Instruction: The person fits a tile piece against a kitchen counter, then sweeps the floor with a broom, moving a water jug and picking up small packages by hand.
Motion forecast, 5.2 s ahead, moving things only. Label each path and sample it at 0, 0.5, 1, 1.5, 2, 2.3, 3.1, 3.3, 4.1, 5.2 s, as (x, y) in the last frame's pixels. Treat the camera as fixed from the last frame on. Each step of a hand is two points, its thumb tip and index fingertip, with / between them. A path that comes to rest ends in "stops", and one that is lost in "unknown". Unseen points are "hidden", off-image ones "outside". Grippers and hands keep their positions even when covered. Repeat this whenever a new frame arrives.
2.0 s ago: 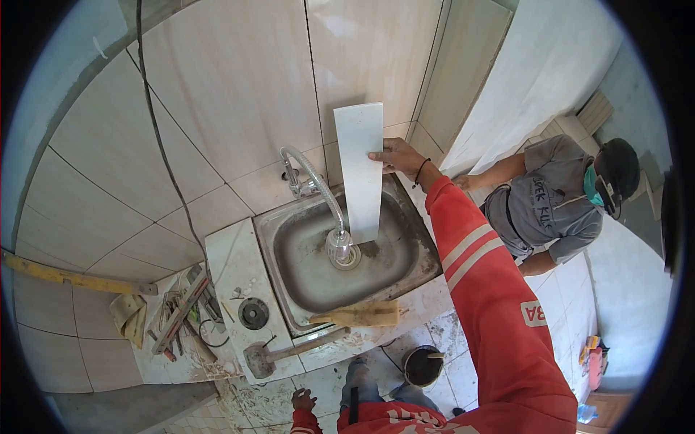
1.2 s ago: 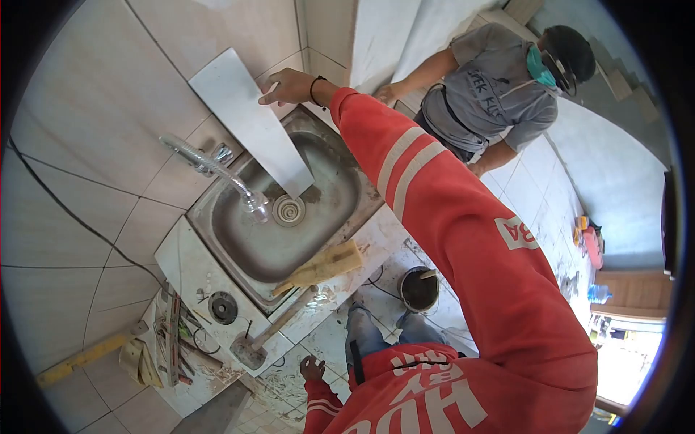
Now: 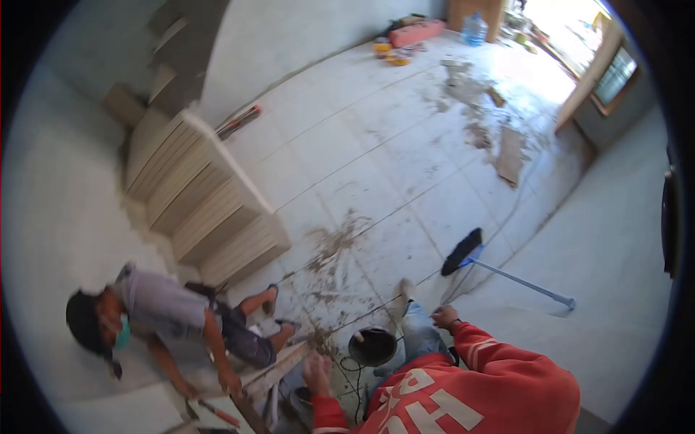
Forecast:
blue broom with black bristles: (489, 268) (489, 268) (489, 268) (489, 268) (489, 268) (489, 268) (494, 246) (495, 241) (519, 79) outside
left hand: (317, 359)/(317, 357) outside outside (373, 131)/(373, 132) (432, 67)/(430, 69) (467, 51)/(466, 53) unknown
right hand: (432, 318)/(434, 317) (464, 293)/(464, 294) (450, 252)/(451, 253) (476, 177)/(475, 182) (498, 127)/(497, 128) (512, 207)/(507, 209) unknown

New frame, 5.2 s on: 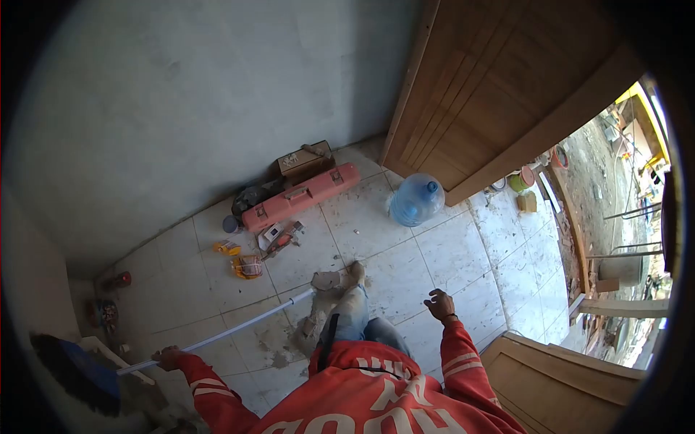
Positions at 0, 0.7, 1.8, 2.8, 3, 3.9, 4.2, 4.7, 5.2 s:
blue broom with black bristles: (152, 362) (328, 365) (375, 329) (230, 352) (234, 372) (226, 398) (209, 407) (187, 388) (176, 381)
blue plastic water jug: (417, 200) (416, 199) (405, 199) (273, 221) (239, 240) (158, 291) (152, 304) (149, 307) (140, 301)
left hand: (153, 356)/(158, 350) (381, 341)/(383, 355) (384, 314)/(391, 327) (212, 364)/(220, 368) (208, 378)/(216, 383) (177, 396)/(176, 394) (163, 401)/(163, 398) (145, 379)/(143, 378) (142, 377)/(142, 376)
right hand: (424, 302)/(430, 295) (427, 177)/(429, 172) (409, 187)/(411, 184) (231, 233)/(235, 225) (196, 249)/(200, 241) (138, 301)/(140, 295) (132, 311)/(133, 306) (131, 306)/(130, 302) (128, 299)/(127, 297)

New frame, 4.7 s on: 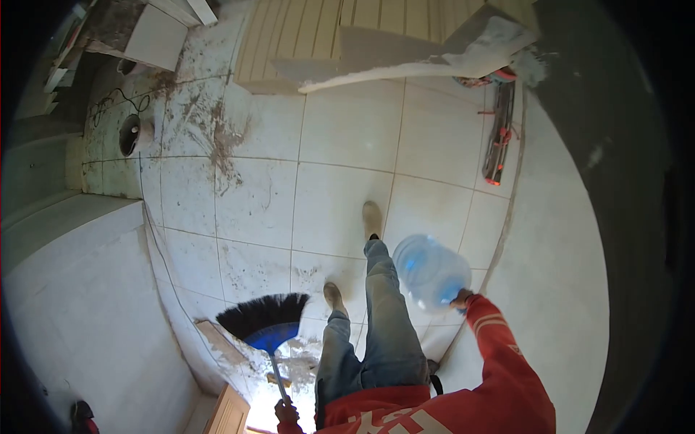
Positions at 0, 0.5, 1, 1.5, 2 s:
blue broom with black bristles: (270, 352) (284, 354) (264, 275) (258, 194) (258, 211)
blue plastic water jug: (432, 273) (464, 194) (459, 186) stops
left hand: (287, 395)/(291, 403) (292, 400)/(294, 402) (274, 335)/(273, 335) (220, 328)/(224, 328) (219, 325)/(220, 327)
right hand: (451, 306)/(458, 304) (484, 225)/(488, 220) (366, 262)/(362, 259) (242, 255)/(247, 254) (247, 259)/(258, 248)

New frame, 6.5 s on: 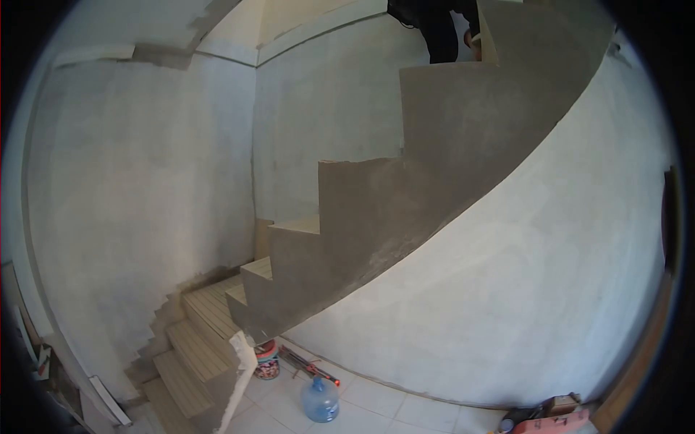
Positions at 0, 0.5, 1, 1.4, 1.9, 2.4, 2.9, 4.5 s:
blue broom with black bristles: hidden outside outside (111, 420) (131, 433) (100, 400) (106, 424) outside

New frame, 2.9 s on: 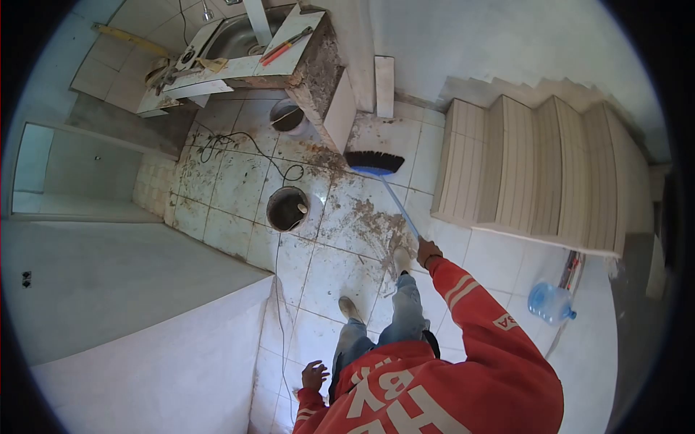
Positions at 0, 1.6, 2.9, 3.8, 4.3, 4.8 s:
blue broom with black bristles: (389, 190) (453, 307) (437, 363) hidden hidden outside
right hand: (420, 250)/(421, 238) (449, 376)/(454, 365) (461, 412)/(462, 399) unknown

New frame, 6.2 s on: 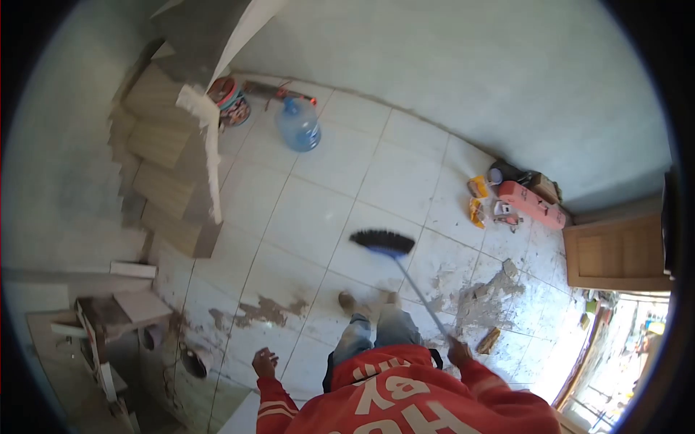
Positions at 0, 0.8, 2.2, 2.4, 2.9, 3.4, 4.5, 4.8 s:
blue broom with black bristles: (405, 273) (458, 124) (455, 214) (493, 267) (510, 282) (479, 266) (469, 253) (474, 250)
wide yellow plastic package: (477, 213) (477, 213) (477, 213) (477, 213) (477, 213) (477, 213) (474, 163) (470, 149)
left hand: (267, 349)/(268, 348) (340, 268)/(336, 268) (371, 217)/(368, 218) (405, 198)/(401, 198) (491, 201)/(488, 200) (483, 203)/(479, 202) (478, 160)/(476, 159) (472, 143)/(471, 142)
right hand: (447, 340)/(445, 328) (477, 184)/(477, 175) (453, 239)/(450, 237) (486, 286)/(482, 286) (495, 307)/(494, 307) (470, 249)/(469, 258) (463, 223)/(457, 227) (471, 223)/(467, 231)

